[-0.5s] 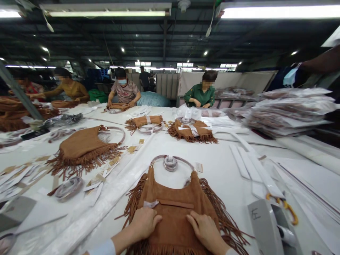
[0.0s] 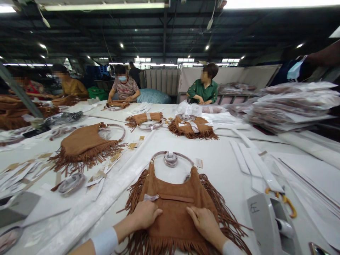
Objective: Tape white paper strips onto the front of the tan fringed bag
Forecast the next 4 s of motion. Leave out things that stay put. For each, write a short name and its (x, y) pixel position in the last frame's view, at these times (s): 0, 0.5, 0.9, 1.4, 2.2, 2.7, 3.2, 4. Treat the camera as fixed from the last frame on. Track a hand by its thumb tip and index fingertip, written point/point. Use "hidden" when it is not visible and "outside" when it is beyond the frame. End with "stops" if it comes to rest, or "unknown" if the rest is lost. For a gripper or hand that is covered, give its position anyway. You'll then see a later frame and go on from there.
left hand: (161, 208)/(154, 215) (166, 221)/(164, 211) (176, 239)/(174, 214) (169, 230)/(169, 235) unknown
right hand: (189, 206)/(192, 217) (188, 208)/(190, 215) (184, 234)/(181, 217) (185, 232)/(186, 237) unknown

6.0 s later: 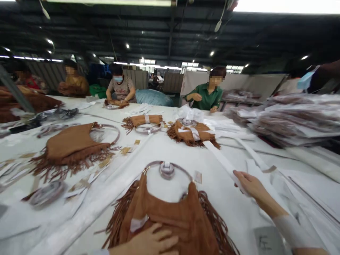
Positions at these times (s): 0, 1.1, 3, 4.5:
tan fringed bag: (167, 228) (163, 244) (159, 230) (161, 241)
white paper strip: (226, 164) outside (151, 246) outside
translucent white paper strip: hidden hidden (164, 191) (164, 235)
left hand: outside outside outside/(168, 250) outside
right hand: (236, 175)/(233, 182) outside (166, 190)/(167, 191) outside

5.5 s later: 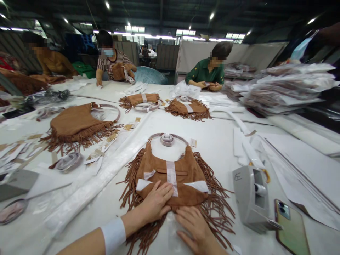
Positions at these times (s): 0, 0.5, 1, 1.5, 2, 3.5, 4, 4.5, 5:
piece of clear tape: hidden hidden hidden hidden hidden hidden (277, 224) (290, 244) outside
left hand: (168, 207)/(176, 191) (165, 211)/(175, 191) (164, 208)/(175, 192) (166, 206)/(174, 191) (165, 204)/(174, 191) (177, 209)/(176, 186) (174, 209)/(176, 192) stops
right hand: (179, 229)/(174, 214) (179, 242)/(173, 228) (180, 232)/(169, 224) (179, 231)/(168, 226) (176, 223)/(166, 218) (195, 176)/(194, 176) (285, 220)/(276, 223) (293, 242)/(286, 242) (277, 253)/outside

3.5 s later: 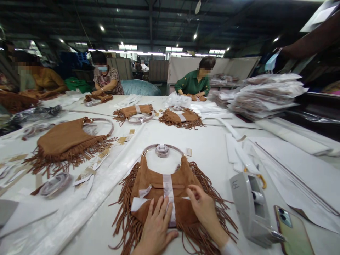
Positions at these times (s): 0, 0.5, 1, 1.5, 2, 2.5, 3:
piece of clear tape: hidden (280, 235) outside outside (190, 210) (175, 191) (166, 181)
right hand: (192, 189)/(191, 188) (286, 230)/(278, 234) outside outside (190, 211)/(191, 218) unknown

